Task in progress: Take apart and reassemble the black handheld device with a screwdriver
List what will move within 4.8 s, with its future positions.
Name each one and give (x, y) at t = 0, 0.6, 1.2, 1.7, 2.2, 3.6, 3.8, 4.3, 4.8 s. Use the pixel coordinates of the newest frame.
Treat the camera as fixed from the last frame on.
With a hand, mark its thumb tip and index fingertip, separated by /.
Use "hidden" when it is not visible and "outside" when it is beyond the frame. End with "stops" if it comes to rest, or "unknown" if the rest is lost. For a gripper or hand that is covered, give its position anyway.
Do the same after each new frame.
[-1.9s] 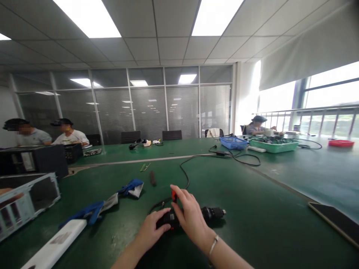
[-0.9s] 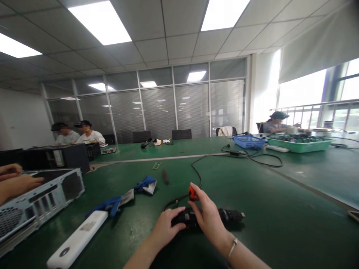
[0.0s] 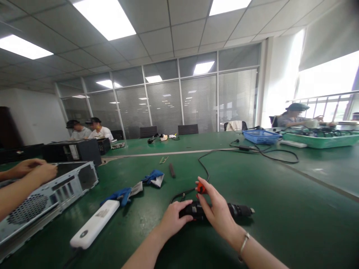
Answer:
orange and black screwdriver: (200, 189) (201, 189) (201, 191) (199, 192) (200, 192) (182, 205) (176, 199) (178, 203) (179, 200)
black plastic casing half: (199, 208) (202, 208) (202, 208) (200, 209) (201, 208) (214, 208) stops
left hand: (192, 219)/(193, 201) (193, 219)/(192, 200) (193, 220)/(193, 203) (193, 220)/(193, 203) (193, 221)/(192, 204) (189, 216)/(190, 213) stops
right hand: (202, 195)/(198, 179) (203, 195)/(199, 179) (203, 196)/(198, 181) (201, 197)/(197, 180) (200, 198)/(198, 183) (184, 207)/(176, 194) (181, 204)/(171, 191) stops

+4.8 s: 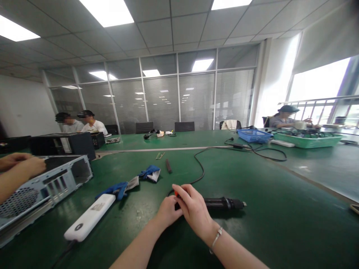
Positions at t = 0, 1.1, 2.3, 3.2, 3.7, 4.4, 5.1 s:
orange and black screwdriver: (177, 194) (178, 196) (179, 194) (180, 194) (200, 181) (195, 180) (196, 178)
black plastic casing half: (208, 200) hidden (208, 201) (209, 202) (196, 202) stops
right hand: (180, 198)/(171, 185) (180, 199)/(173, 187) (183, 198)/(174, 185) (182, 198)/(175, 185) (197, 185)/(201, 169) (194, 183)/(193, 168) (195, 182)/(195, 167)

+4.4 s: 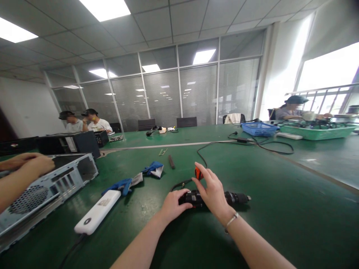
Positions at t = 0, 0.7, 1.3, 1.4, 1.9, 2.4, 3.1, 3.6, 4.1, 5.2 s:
orange and black screwdriver: (198, 176) (198, 174) (199, 179) (197, 182) (197, 184) (196, 186) (190, 208) (218, 243) stops
black plastic casing half: (198, 196) (198, 196) (196, 195) (195, 197) (195, 197) (195, 196) (211, 195) (206, 196) (207, 193) hidden
right hand: (197, 179)/(195, 164) (197, 178)/(198, 162) (198, 185)/(197, 170) (197, 186)/(194, 172) (193, 187)/(192, 176) (193, 188)/(189, 177) (192, 214)/(181, 198) (214, 205)/(208, 197) (223, 201)/(215, 189) unknown

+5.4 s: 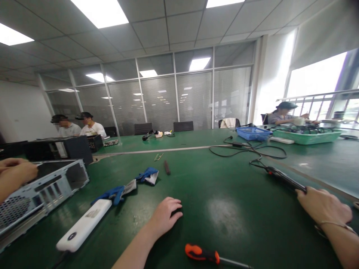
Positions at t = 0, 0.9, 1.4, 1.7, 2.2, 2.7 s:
black corded electric screwdriver body: hidden (296, 184) (296, 184) (296, 184) (301, 192) (301, 192)
black plastic casing half: hidden (289, 178) (289, 178) (288, 177) (271, 178) (267, 184)

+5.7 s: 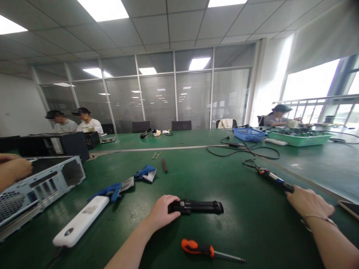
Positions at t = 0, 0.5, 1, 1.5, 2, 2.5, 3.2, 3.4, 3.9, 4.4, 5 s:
black corded electric screwdriver body: hidden (242, 182) (206, 190) (204, 194) stops
black plastic casing half: (196, 207) (199, 212) (199, 213) (199, 213) (199, 214) (198, 213) (198, 213) (199, 213) (196, 207) (193, 192) (194, 192)
left hand: (179, 215)/(181, 203) (180, 220)/(182, 209) (180, 221)/(182, 208) (181, 222)/(183, 207) (181, 222)/(183, 207) (181, 222)/(183, 207) (181, 222)/(183, 208) (181, 223)/(183, 208) (179, 215)/(184, 198) (176, 201)/(180, 188) (175, 202)/(178, 189)

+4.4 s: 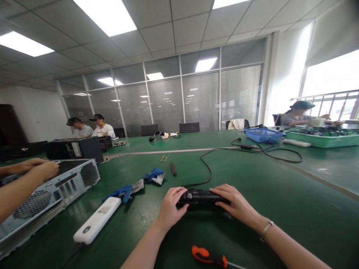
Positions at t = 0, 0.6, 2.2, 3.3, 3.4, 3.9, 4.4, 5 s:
orange and black screwdriver: (220, 260) (220, 260) (220, 260) (220, 187) (218, 191) (209, 202) (207, 198) (204, 189)
black corded electric screwdriver body: (210, 201) (211, 200) (209, 200) (216, 204) stops
black plastic casing half: (203, 196) (204, 197) (203, 197) (209, 201) (208, 201) (204, 201) stops
left hand: (185, 205)/(189, 192) (184, 206)/(187, 192) (184, 208)/(186, 195) (196, 210)/(196, 196) (198, 211)/(199, 196) stops

